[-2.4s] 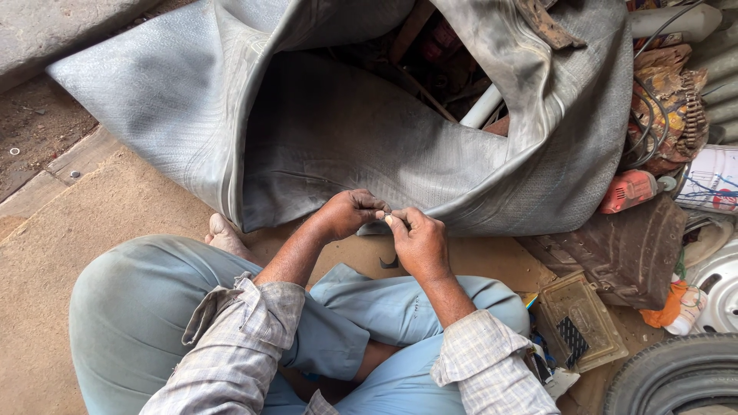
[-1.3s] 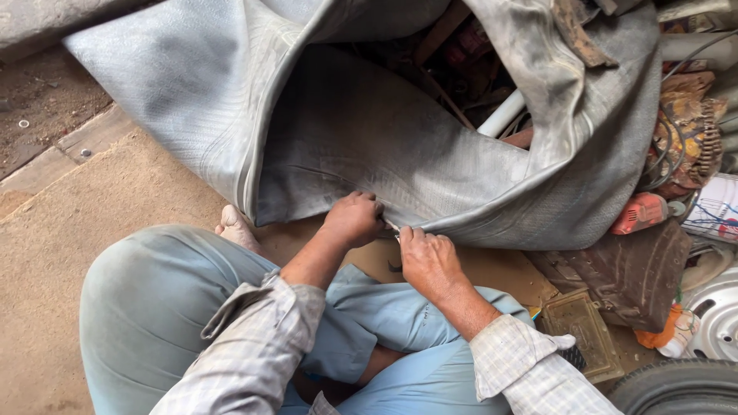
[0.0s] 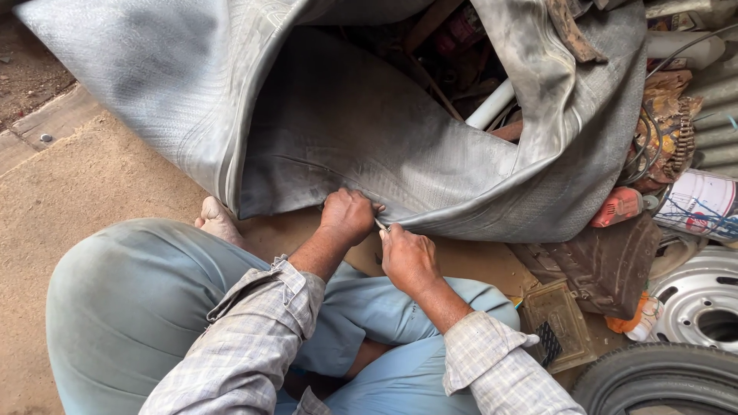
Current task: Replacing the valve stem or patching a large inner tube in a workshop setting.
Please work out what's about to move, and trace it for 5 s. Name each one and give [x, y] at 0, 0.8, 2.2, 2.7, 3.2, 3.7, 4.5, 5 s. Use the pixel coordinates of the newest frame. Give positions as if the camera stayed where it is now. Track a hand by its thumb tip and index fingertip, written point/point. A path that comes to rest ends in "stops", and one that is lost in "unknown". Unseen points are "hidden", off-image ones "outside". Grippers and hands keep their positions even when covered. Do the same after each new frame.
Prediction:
large grey rubber inner tube: [352, 127] [350, 123] [353, 107] [353, 107] [353, 107] [353, 107] [347, 130] [358, 118]
small metal valve stem: [377, 221] [377, 222] [379, 191] [397, 193] [396, 193] [389, 191] [378, 181] [365, 168]
left hand: [384, 210]/[358, 209] [382, 211]/[359, 209] [392, 205]/[383, 195] [397, 198]/[393, 194] [398, 201]/[393, 194] [396, 197]/[388, 195] [388, 191]/[380, 188] [373, 183]/[365, 179]
right hand: [382, 234]/[393, 240] [383, 229]/[381, 245] [415, 226]/[409, 221] [412, 200]/[413, 196] [415, 203]/[416, 198] [421, 173]/[421, 170] [405, 114]/[426, 117] [476, 231]/[477, 219]

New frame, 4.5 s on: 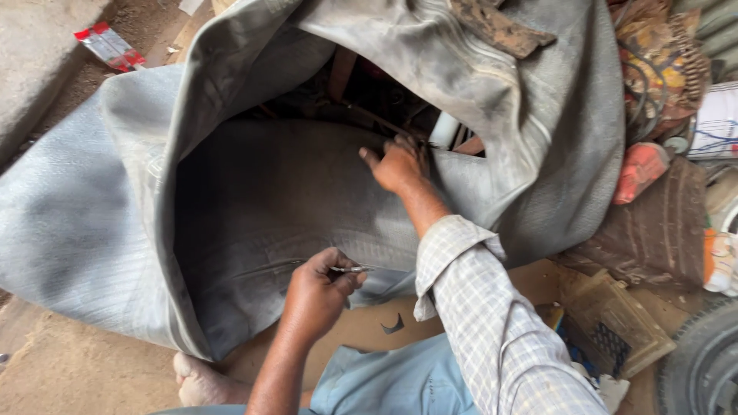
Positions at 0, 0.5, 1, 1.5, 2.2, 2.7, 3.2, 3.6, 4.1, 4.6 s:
large grey rubber inner tube: [317, 173] [326, 149] [326, 149] [326, 149] [305, 180] [321, 183] [319, 187] [313, 181] [322, 180] [322, 180]
small metal valve stem: [348, 270] [328, 264] [328, 279] [329, 293] [351, 299] [361, 336] [361, 320] [357, 325] [357, 326] [353, 317]
left hand: [364, 277]/[354, 277] [343, 275]/[333, 274] unknown
right hand: [362, 150]/[390, 136] [477, 316]/[473, 299] [610, 370]/[604, 362] [409, 231]/[404, 211] [342, 136]/[362, 136] [364, 178]/[376, 190] [373, 149]/[386, 136] [378, 164]/[389, 169] [395, 151]/[401, 142] [398, 152]/[402, 149]

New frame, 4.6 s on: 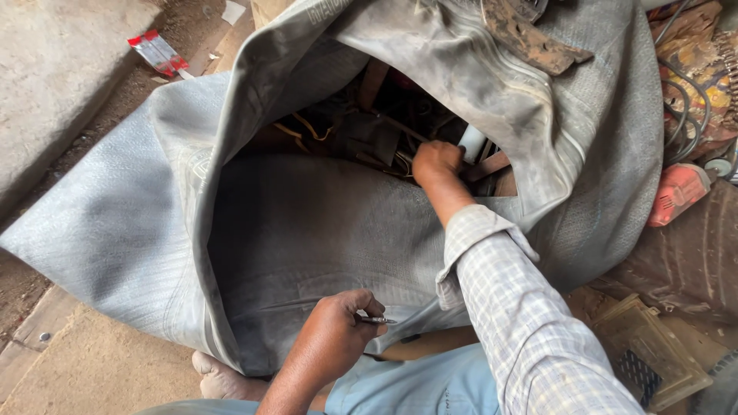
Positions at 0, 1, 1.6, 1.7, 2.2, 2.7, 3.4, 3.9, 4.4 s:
small metal valve stem: [372, 319] [381, 297] [373, 294] [375, 294] [368, 289] [367, 286] [366, 289] [369, 288] [360, 290]
steel tire lever with hooked end: hidden [431, 357] [432, 340] [417, 351] [426, 351] [427, 347] [425, 374] [434, 356] [419, 374]
left hand: [386, 326]/[380, 318] [394, 307]/[386, 301] [387, 300]/[379, 301] [387, 301]/[379, 302] [377, 293]/[367, 296] [379, 292]/[372, 294] stops
right hand: [423, 164]/[427, 160] [447, 395]/outside [431, 402]/[429, 397] [426, 401]/[426, 395] [428, 399]/[426, 397] [436, 409]/[436, 393] outside/[446, 374] outside/[452, 382] outside/[438, 381]

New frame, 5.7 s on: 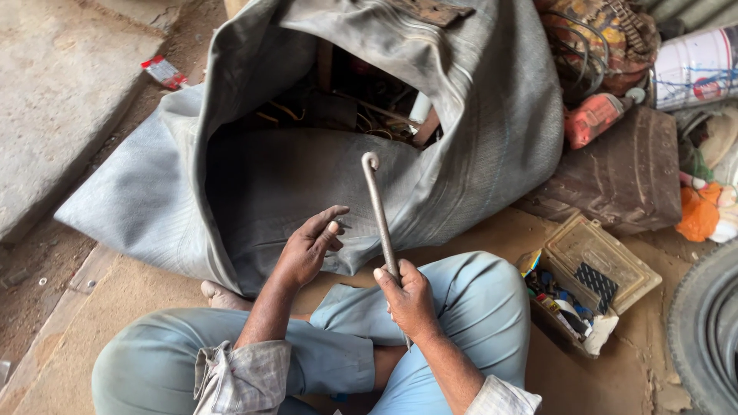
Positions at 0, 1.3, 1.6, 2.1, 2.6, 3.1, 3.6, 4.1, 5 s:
small metal valve stem: [338, 224] [331, 215] stops
steel tire lever with hooked end: [387, 248] [368, 274] [367, 271] [356, 250] [357, 259] [357, 243] [359, 249] [359, 259] [357, 248]
left hand: [339, 222]/[344, 208] [330, 221]/[332, 214] stops
right hand: [377, 271]/[382, 279] [366, 280]/[370, 293] [368, 279]/[373, 292] [366, 278]/[372, 246] [362, 278]/[368, 245] [364, 278]/[370, 245] [366, 278]/[371, 246] [362, 275]/[369, 242] [362, 274]/[366, 241]

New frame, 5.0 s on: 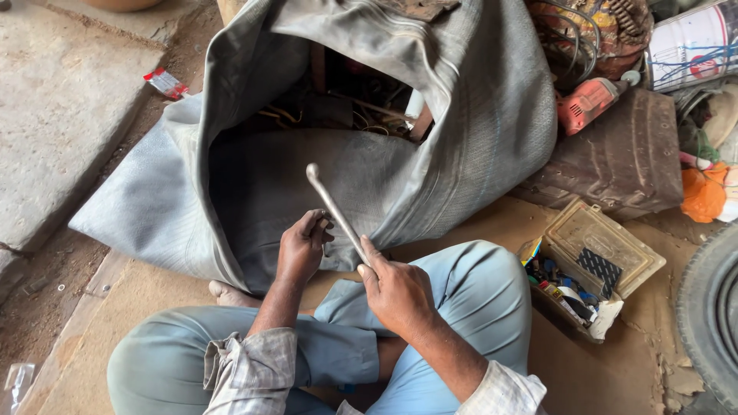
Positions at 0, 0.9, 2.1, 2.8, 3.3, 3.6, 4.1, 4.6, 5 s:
small metal valve stem: [325, 214] hidden [338, 229] [341, 229] [340, 231] [344, 232] [336, 239] stops
steel tire lever with hooked end: [359, 247] [348, 226] stops
left hand: [327, 222]/[330, 213] [330, 226]/[333, 219] [340, 233]/[346, 227] [341, 235]/[347, 227] [342, 234]/[347, 229] [342, 234]/[346, 231] [342, 239]/[344, 232] [343, 243]/[347, 238] [344, 243]/[349, 241]
right hand: [361, 270]/[365, 238] [328, 215]/[336, 214] [341, 230]/[353, 226] [339, 230]/[353, 231] [336, 228]/[349, 237] [342, 228]/[353, 240] [331, 232]/[349, 234] [344, 243]/[327, 230] [349, 244]/[337, 232]

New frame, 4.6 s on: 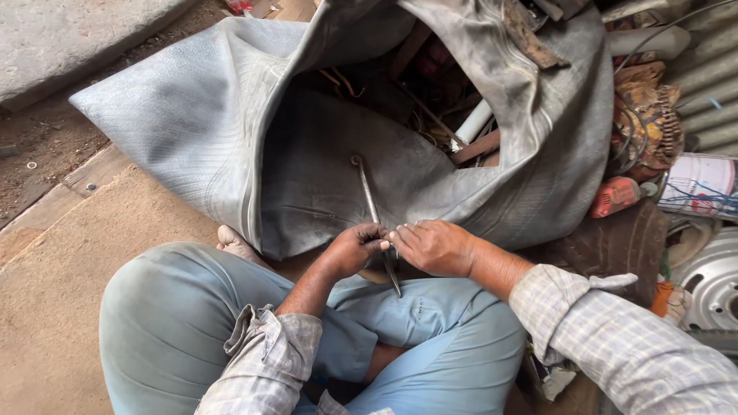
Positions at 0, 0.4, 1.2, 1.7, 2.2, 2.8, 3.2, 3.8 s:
small metal valve stem: [387, 239] [389, 238] [387, 240] [384, 243] [387, 239] [393, 227] [393, 218] [391, 218]
left hand: [388, 243]/[391, 238] [388, 243]/[391, 242] [385, 243]/[388, 234] [386, 245]/[388, 237] [386, 244]/[390, 235] [395, 231]/[392, 225] [386, 225]/[385, 220] [379, 225]/[380, 207]
right hand: [407, 247]/[395, 230] [405, 248]/[398, 233] [408, 246]/[407, 243] [399, 250]/[404, 248] [392, 241]/[399, 245] [406, 231]/[413, 226] [407, 226]/[408, 220] [409, 218]/[406, 214]

